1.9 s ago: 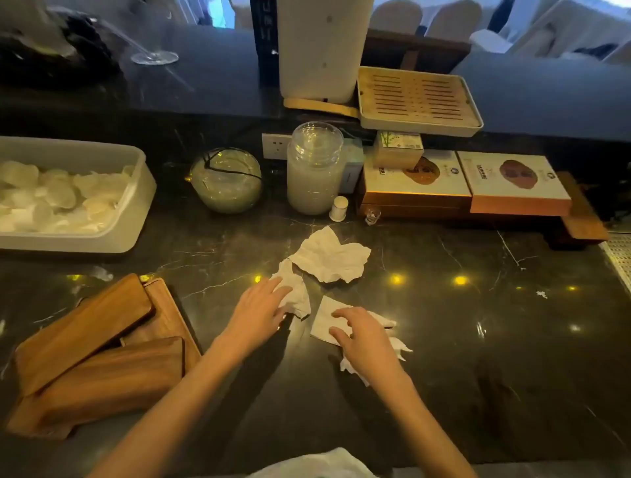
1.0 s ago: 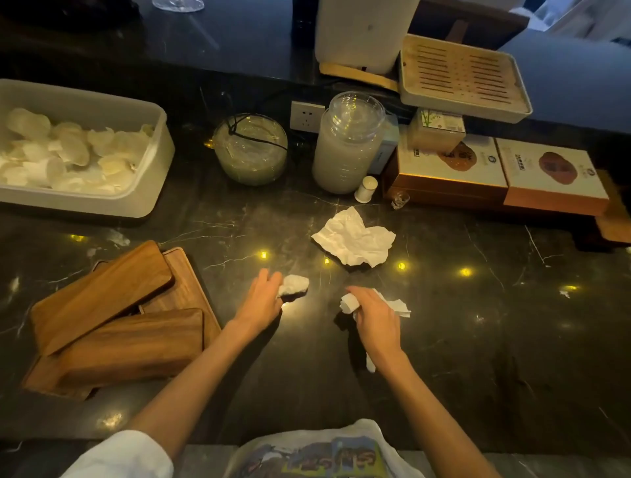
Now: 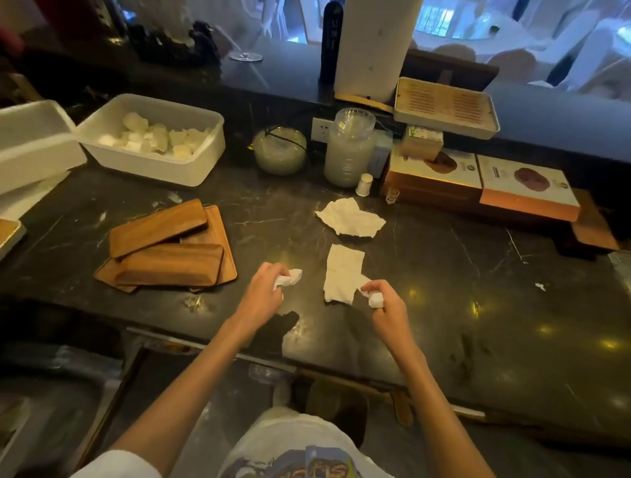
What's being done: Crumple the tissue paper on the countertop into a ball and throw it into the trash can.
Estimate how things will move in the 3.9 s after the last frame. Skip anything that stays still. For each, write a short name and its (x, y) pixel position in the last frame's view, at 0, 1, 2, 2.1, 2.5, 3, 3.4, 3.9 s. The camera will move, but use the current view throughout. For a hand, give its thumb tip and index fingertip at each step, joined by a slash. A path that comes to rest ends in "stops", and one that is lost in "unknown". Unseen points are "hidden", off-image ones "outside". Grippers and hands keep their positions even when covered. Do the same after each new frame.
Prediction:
small white tissue: (288, 278) (336, 477) (321, 424) (321, 424) (325, 403) (319, 416) stops
crumpled white tissue: (374, 297) outside (346, 431) (347, 432) (339, 431) (330, 430) stops
left hand: (274, 287)/(287, 279) outside/(337, 472) (321, 425)/(324, 417) (322, 422)/(325, 417) (325, 424)/(331, 409) (311, 429)/(317, 418) (311, 461)/(315, 445) outside/(274, 474)
right hand: (375, 303)/(361, 291) outside/(404, 477) (347, 432)/(348, 421) (348, 429)/(346, 423) (334, 431)/(334, 413) (342, 443)/(345, 437) (351, 475)/(359, 457) outside

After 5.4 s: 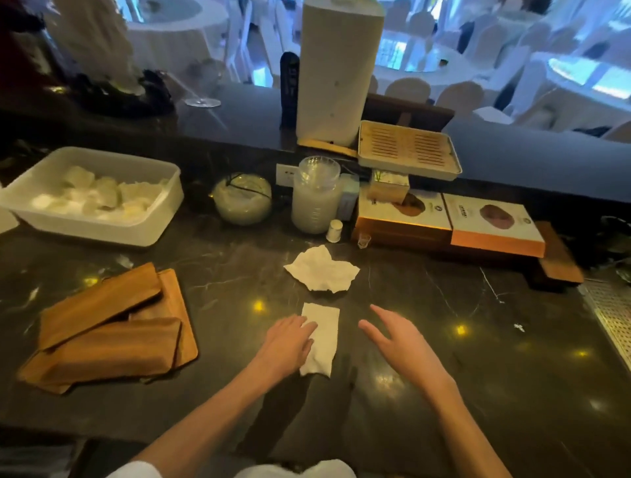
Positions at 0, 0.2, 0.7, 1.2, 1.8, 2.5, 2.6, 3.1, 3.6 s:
rectangular white tissue: (320, 338) (321, 340) (317, 353) (281, 352) (297, 387) outside outside outside outside
wide wrinkled white tissue: (321, 270) (321, 270) (314, 261) (322, 302) (355, 384) outside outside outside outside
left hand: (313, 338)/(317, 321) (316, 326)/(320, 313) (308, 352)/(324, 330) (276, 341)/(282, 331) (294, 388)/(302, 381) outside outside outside outside
right hand: (361, 323)/(372, 301) (339, 294)/(351, 276) (321, 286)/(312, 260) (328, 324)/(329, 303) (364, 406)/(359, 392) outside outside outside outside

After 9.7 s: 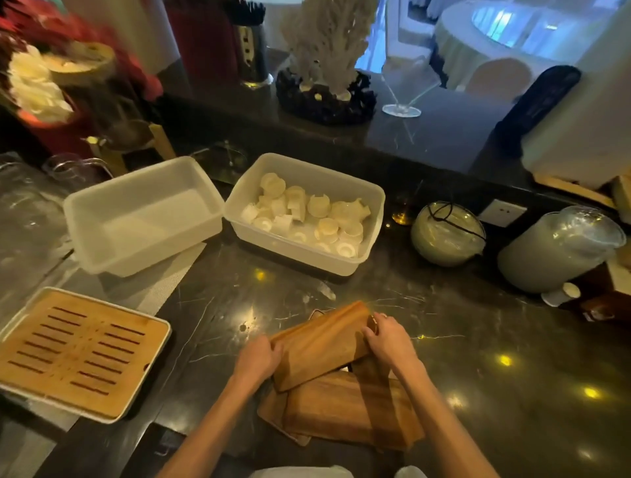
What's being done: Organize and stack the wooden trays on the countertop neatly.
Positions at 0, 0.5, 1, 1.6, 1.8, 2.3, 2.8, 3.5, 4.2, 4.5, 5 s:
wooden tray with diagonal grain: (321, 344) (322, 344) (421, 378) outside outside outside outside outside stops
left hand: (279, 342)/(270, 354) (281, 348)/(271, 348) (367, 352)/(359, 337) outside/(537, 438) outside outside outside outside (336, 424)/(331, 410) (284, 403)/(281, 396) (290, 406)/(292, 396)
right hand: (363, 326)/(371, 317) (365, 336)/(374, 324) (478, 406)/(481, 393) outside outside outside outside outside (463, 437)/(451, 423) (411, 408)/(409, 390) (399, 419)/(406, 399)

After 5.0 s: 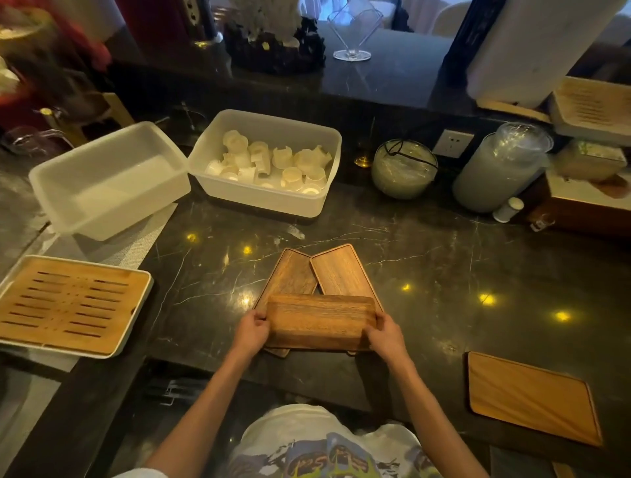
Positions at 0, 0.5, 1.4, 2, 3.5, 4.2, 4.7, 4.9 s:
wooden tray with dark stripe: (321, 322) (347, 303) (509, 357) (522, 389) (538, 400) stops
light brown wooden tray: (343, 278) (343, 278) (343, 278) (343, 278) (343, 278) (343, 278) (343, 278) (347, 298)
left hand: (266, 325)/(268, 318) (289, 306)/(288, 294) (459, 341)/(454, 328) (471, 372)/(474, 367) (483, 379)/(488, 376) (456, 375)/(444, 354) (329, 321)/(319, 310) (328, 325)/(319, 318)
right hand: (364, 324)/(371, 310) (415, 313)/(402, 310) (583, 372)/(577, 355) (599, 412)/(587, 379) (626, 416)/(619, 403) (562, 392)/(564, 365) (390, 318)/(396, 300) (369, 314)/(377, 296)

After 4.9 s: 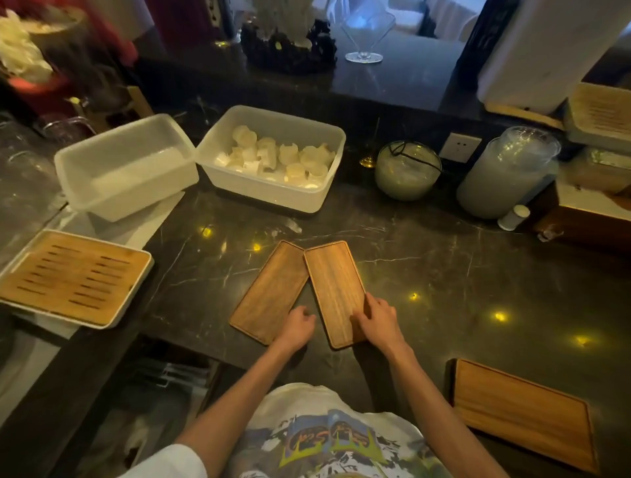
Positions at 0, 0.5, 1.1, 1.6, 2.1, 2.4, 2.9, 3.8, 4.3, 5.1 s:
light brown wooden tray: (338, 294) (372, 297) (464, 335) (512, 404) (525, 410) (534, 415) (536, 415) (536, 410) (536, 410) hidden
left hand: (313, 316)/(306, 310) (333, 305)/(333, 293) (413, 304)/(414, 294) (463, 383)/(464, 371) (480, 393)/(467, 371) (493, 396)/(482, 379) (478, 394)/(485, 379) (471, 393)/(464, 356) (334, 322)/(322, 295) (244, 325)/(234, 322)
right hand: (355, 310)/(366, 293) (372, 326)/(374, 323) (532, 365)/(538, 351) (588, 439)/(582, 425) (603, 442)/(596, 420) (603, 438)/(594, 422) (612, 426)/(595, 413) (537, 404)/(561, 370) (396, 324)/(398, 289) (309, 265)/(309, 258)

